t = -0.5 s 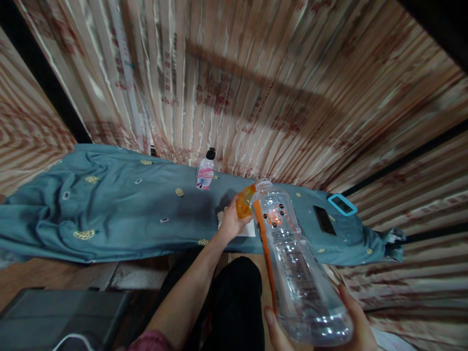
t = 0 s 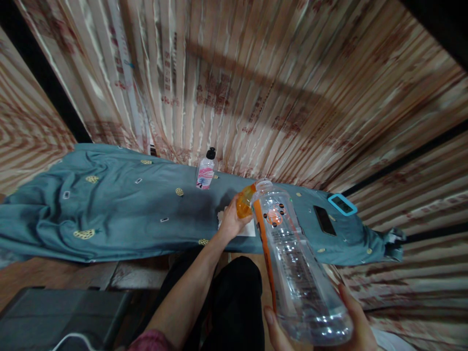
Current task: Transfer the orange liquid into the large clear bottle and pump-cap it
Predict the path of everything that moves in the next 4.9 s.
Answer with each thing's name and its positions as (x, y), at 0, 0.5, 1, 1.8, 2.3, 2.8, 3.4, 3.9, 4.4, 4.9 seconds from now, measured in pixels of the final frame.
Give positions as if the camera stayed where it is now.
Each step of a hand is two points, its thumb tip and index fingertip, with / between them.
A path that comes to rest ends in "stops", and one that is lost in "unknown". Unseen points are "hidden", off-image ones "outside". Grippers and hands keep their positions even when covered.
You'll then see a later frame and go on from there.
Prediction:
large clear bottle with orange label: (296, 263) (296, 263) (294, 260) (290, 257) (288, 256) (289, 256) (290, 260) (291, 261) stops
right hand: (267, 299)/(335, 280) (267, 300)/(337, 279) (267, 301)/(349, 289) (270, 302)/(354, 293) (267, 302)/(348, 292) (272, 298)/(340, 285) (272, 300)/(340, 291) (274, 299)/(342, 291) stops

